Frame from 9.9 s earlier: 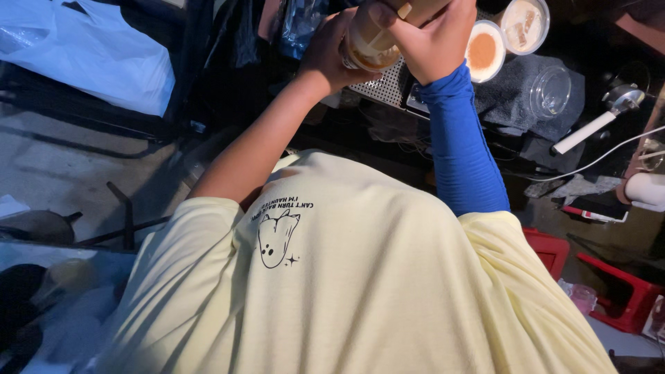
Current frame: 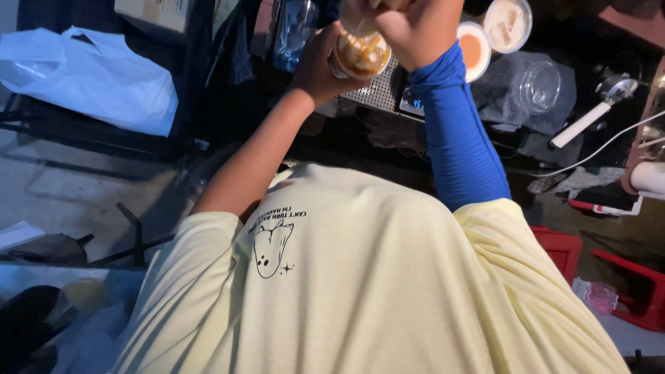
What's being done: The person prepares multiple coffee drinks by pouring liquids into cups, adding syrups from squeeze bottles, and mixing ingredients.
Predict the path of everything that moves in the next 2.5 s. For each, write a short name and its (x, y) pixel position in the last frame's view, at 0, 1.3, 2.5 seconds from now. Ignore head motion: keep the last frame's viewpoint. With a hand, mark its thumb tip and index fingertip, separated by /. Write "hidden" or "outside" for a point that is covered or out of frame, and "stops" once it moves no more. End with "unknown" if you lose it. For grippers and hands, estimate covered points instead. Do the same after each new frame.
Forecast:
left hand: (368, 88)/(345, 23) (500, 6)/outside (485, 4)/(488, 7)

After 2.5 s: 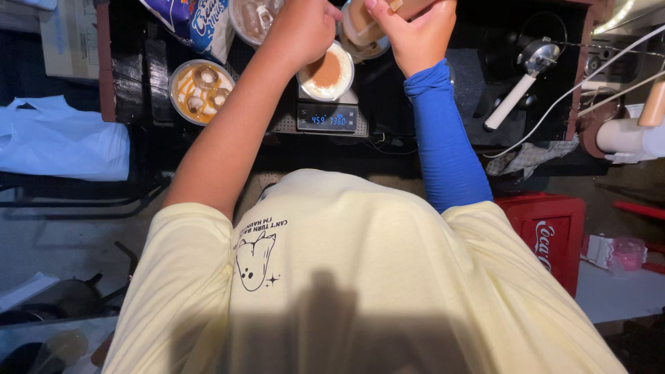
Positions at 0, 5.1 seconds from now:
caramel syrup squeeze bottle: (376, 15) (401, 15)
right hand: (372, 3)/outside outside

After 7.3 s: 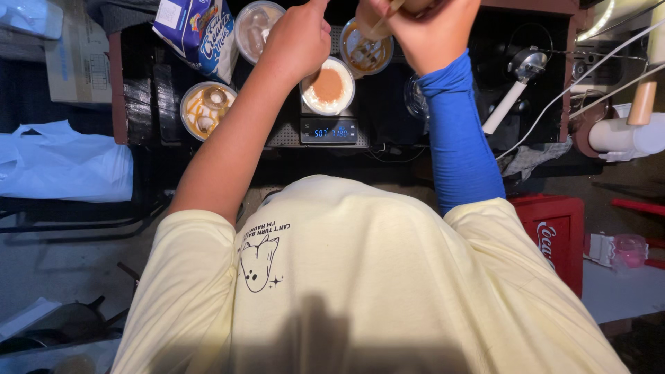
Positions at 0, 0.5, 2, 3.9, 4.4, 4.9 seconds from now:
caramel syrup squeeze bottle: (381, 14) hidden (354, 111) hidden hidden hidden
left hand: (319, 30)/(329, 3) (316, 28)/outside (387, 139)/(342, 86) outside outside unknown

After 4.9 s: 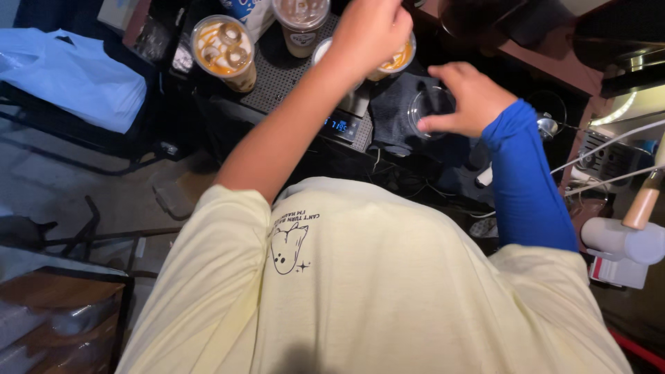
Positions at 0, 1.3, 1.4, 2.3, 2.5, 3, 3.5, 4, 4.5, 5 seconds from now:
clear plastic cup lid: (431, 111) (184, 33) (200, 38) (212, 39) (213, 41) (222, 50) stops
clear plastic cup lid: hidden hidden hidden hidden hidden hidden (65, 361) (65, 361) (82, 290) (109, 177)
right hand: (419, 124)/(429, 61) (193, 56)/(195, 4) (192, 57)/(195, 5) (207, 42)/(204, 4) (203, 42)/(205, 6) (134, 49)/outside outside outside/(22, 286) (37, 269)/(62, 262) (87, 201)/(76, 198)

